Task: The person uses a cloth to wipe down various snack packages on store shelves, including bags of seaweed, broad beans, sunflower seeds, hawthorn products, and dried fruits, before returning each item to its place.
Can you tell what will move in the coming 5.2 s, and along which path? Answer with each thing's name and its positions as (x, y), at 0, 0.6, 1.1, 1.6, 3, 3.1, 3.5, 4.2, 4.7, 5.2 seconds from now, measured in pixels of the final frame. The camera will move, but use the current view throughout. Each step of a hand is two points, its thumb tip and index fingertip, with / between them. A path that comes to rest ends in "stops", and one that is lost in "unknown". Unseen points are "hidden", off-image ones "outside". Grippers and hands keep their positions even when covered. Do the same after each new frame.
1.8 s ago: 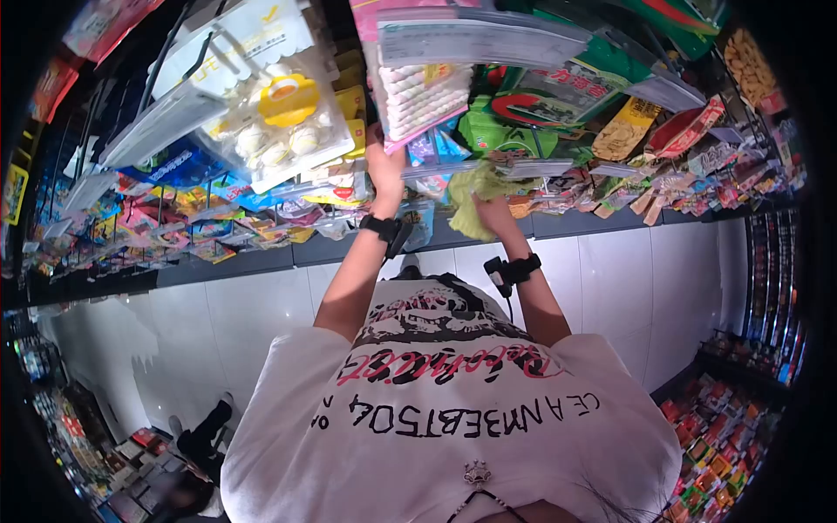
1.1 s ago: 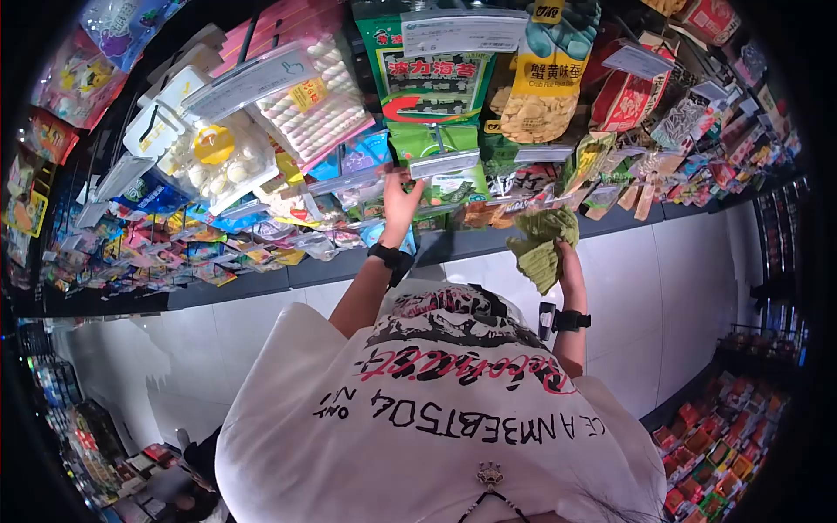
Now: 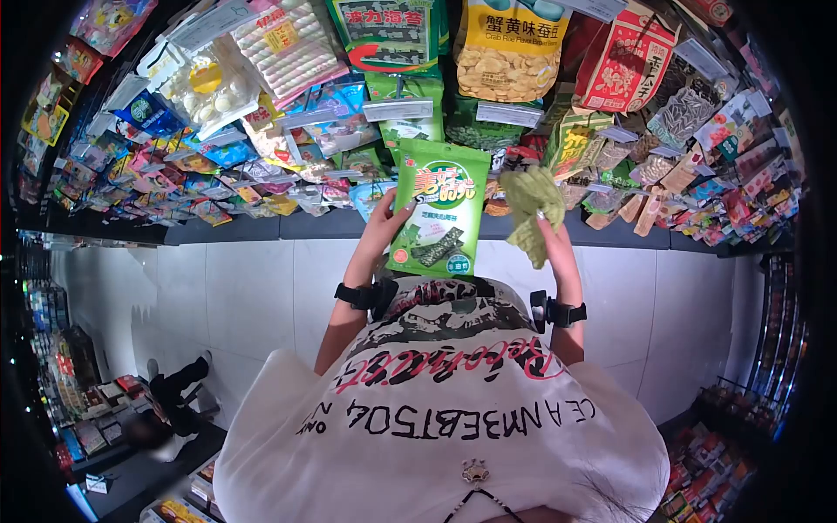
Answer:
olive-green cleaning cloth: (532, 209) (536, 160) (520, 189) (510, 167) (513, 213) (500, 231) (460, 220) (499, 193) (467, 146) (464, 124)
light green seaweed packet: (438, 209) (454, 154) (421, 161) (466, 226) (435, 187) (434, 197) (409, 217) (453, 208) (411, 174) (411, 135)
left hand: (414, 207)/(412, 192) (429, 186)/(425, 160) (391, 171)/(389, 159) (461, 222)/(454, 190) (411, 198)/(417, 190) (403, 185)/(407, 183) (411, 203)/(424, 191) (449, 220)/(457, 212) (384, 191)/(354, 165) (388, 136)/(391, 98)
right hand: (541, 216)/(533, 211) (517, 203)/(520, 181) (549, 214)/(527, 202) (500, 213)/(538, 166) (525, 206)/(509, 199) (519, 210)/(504, 203) (474, 219)/(459, 209) (478, 207)/(469, 200) (433, 173)/(443, 156) (429, 137)/(437, 129)

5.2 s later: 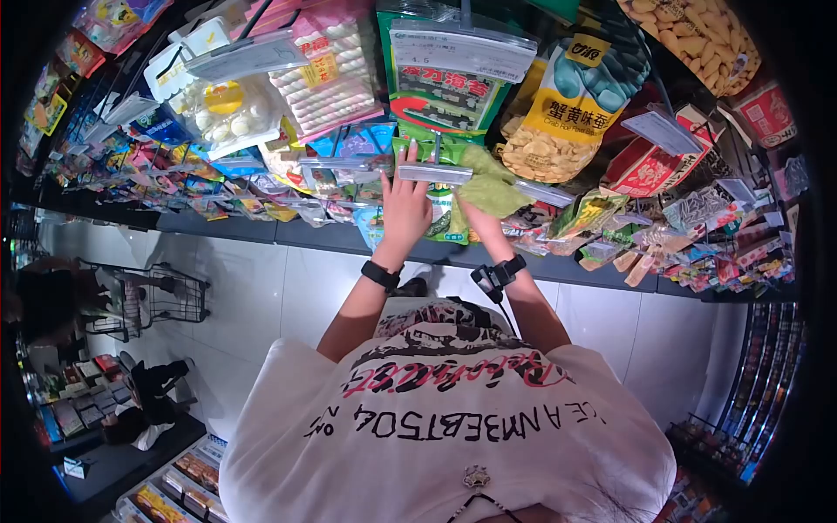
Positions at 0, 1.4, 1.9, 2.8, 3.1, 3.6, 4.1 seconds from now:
olive-green cleaning cloth: (492, 186) (562, 302) (550, 306) (558, 311) (568, 258) (570, 289) (520, 285)
light green seaweed packet: (441, 196) (433, 159) stops
green pea snack bag: (524, 195) (524, 195) (510, 194) (507, 233) (498, 269) (538, 273) (526, 228)
left hand: (418, 196)/(428, 158) (494, 188)/(496, 161) (502, 179)/(500, 166) (501, 210)/(505, 209) (503, 263)/(506, 260) (527, 282)/(535, 276) (522, 223)/(522, 209)
right hand: (455, 194)/(463, 186) (585, 296)/(580, 297) (567, 305)/(577, 310) (582, 315)/(571, 313) (539, 287)/(547, 267) (570, 286)/(616, 282) (517, 276)/(529, 257)

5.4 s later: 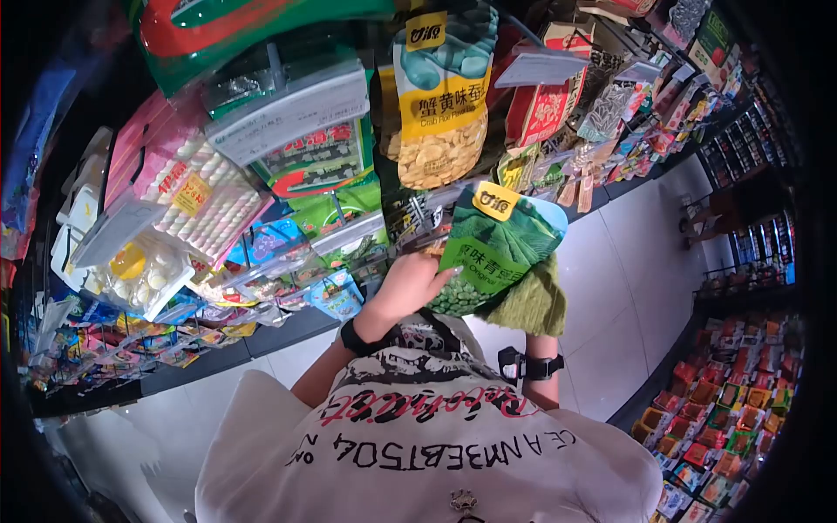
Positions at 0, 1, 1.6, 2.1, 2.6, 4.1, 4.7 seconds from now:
olive-green cleaning cloth: (531, 301) (472, 216) (478, 178) (486, 167) (488, 163) (490, 182) (576, 223)
green pea snack bag: (494, 248) (442, 231) (440, 215) (442, 207) (442, 207) (435, 212) (452, 187)
left hand: (454, 272)/(438, 273) (428, 211)/(424, 195) (420, 199)/(418, 185) (425, 197)/(418, 177) (418, 192)/(408, 172) (418, 193)/(418, 175) (436, 198)/(428, 189)
right hand: (544, 286)/(539, 269) (466, 215)/(470, 208) (465, 182)/(465, 178) (465, 178)/(466, 173) (466, 170)/(467, 165) (471, 189)/(472, 184) (578, 221)/(575, 218)

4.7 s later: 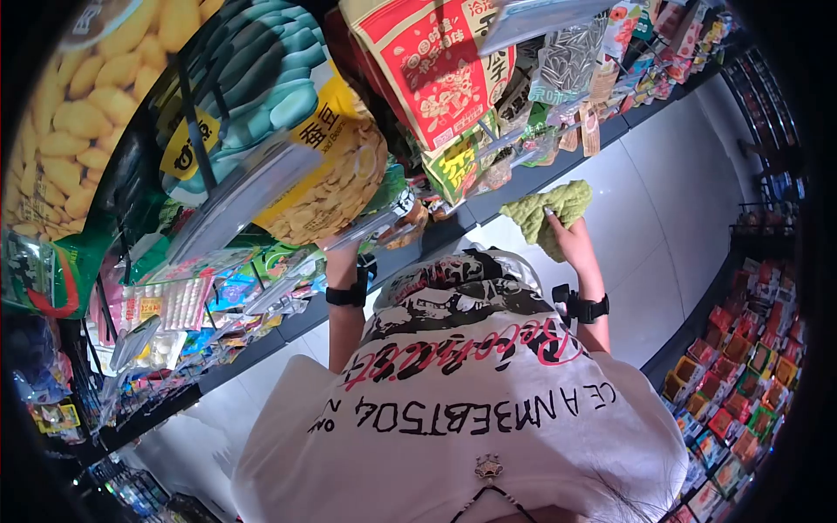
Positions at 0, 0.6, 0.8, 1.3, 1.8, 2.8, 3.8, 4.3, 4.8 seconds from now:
olive-green cleaning cloth: (545, 214) (588, 194) (589, 198) (592, 203) (583, 195) (624, 184) (490, 194) (476, 129) (566, 186)
green pea snack bag: (382, 199) (373, 201) (364, 197) (359, 205) (370, 185) (358, 194) stops
olive and tan sunflower seed bag: (458, 167) (458, 167) (458, 167) (458, 167) (458, 167) (485, 170) (491, 194) (483, 180) (466, 156)
left hand: (360, 222)/(351, 213) (347, 209)/(319, 209) (331, 213)/(321, 209) (335, 205)/(324, 200) (374, 216)/(355, 219) (469, 183)/(456, 179) (439, 209)/(438, 184) (452, 183)/(443, 182) (436, 162)/(422, 162)
right hand: (547, 213)/(544, 206) (590, 191)/(585, 187) (591, 196)/(587, 193) (595, 200)/(591, 197) (587, 199)/(581, 193) (634, 180)/(629, 176) (502, 216)/(483, 193) (517, 144)/(507, 123) (576, 189)/(573, 188)

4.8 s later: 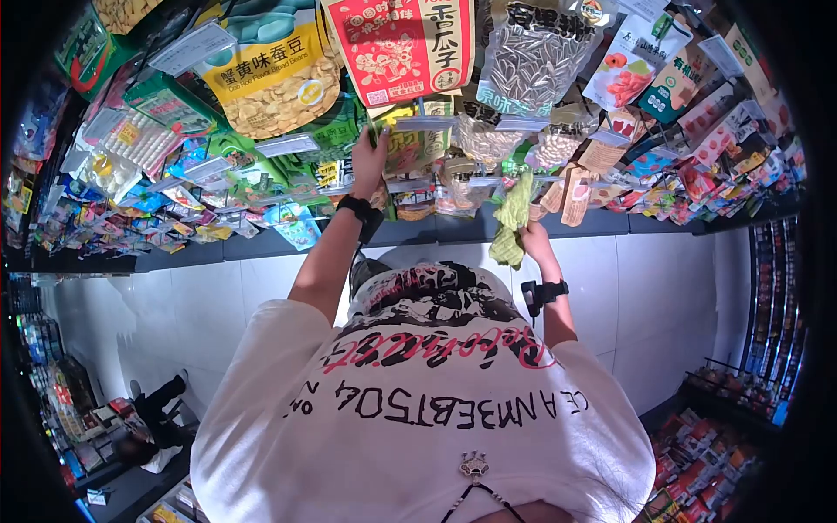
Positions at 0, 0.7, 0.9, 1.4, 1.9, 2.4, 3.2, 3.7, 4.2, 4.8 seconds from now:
olive-green cleaning cloth: (511, 220) (496, 234) (495, 262) (463, 241) (421, 243) (402, 281) (357, 284) (73, 347) (70, 319) (287, 278)
olive and tan sunflower seed bag: (416, 139) (400, 131) stops
left hand: (386, 130)/(378, 128) (351, 207)/(355, 206) (319, 248)/(327, 247) (316, 277)/(313, 275) (198, 213)/(214, 188) (78, 345)/(59, 339) unknown
right hand: (519, 226)/(519, 225) (512, 246)/(503, 239) (507, 261)/(505, 259) (465, 237)/(459, 236) (427, 245)/(426, 244) (427, 326)/(429, 326) (357, 275)/(363, 269) (75, 351)/(54, 347) (69, 331)/(51, 305) (287, 261)/(288, 245)

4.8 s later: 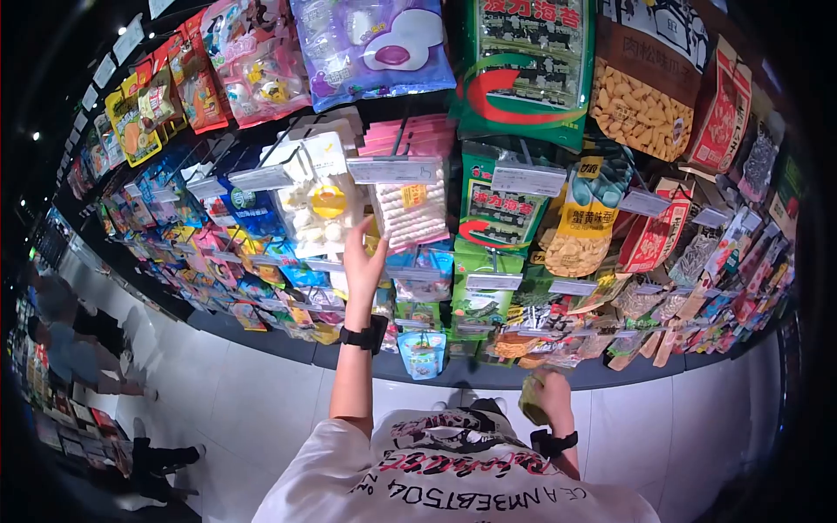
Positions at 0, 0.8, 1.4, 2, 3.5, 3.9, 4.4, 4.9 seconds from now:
olive-green cleaning cloth: (534, 397) (550, 344) (459, 326) (476, 318) (518, 350) (535, 362) (528, 363) (529, 359)
pink marshmallow bag: (412, 194) (435, 272) (514, 295) (435, 292) (408, 223) (413, 203) stops
left hand: (383, 239)/(370, 220) (415, 302)/(412, 305) (446, 391)/(450, 359) (434, 352)/(430, 330) (368, 180)/(368, 174) (380, 162)/(380, 159) (384, 151)/(382, 152) (384, 163)/(377, 158)
right hand: (538, 383)/(541, 369) (578, 346)/(574, 337) (486, 337)/(503, 295) (499, 337)/(512, 307) (527, 361)/(534, 355) (541, 367)/(550, 365) (539, 367)/(546, 365) (539, 361)/(545, 359)

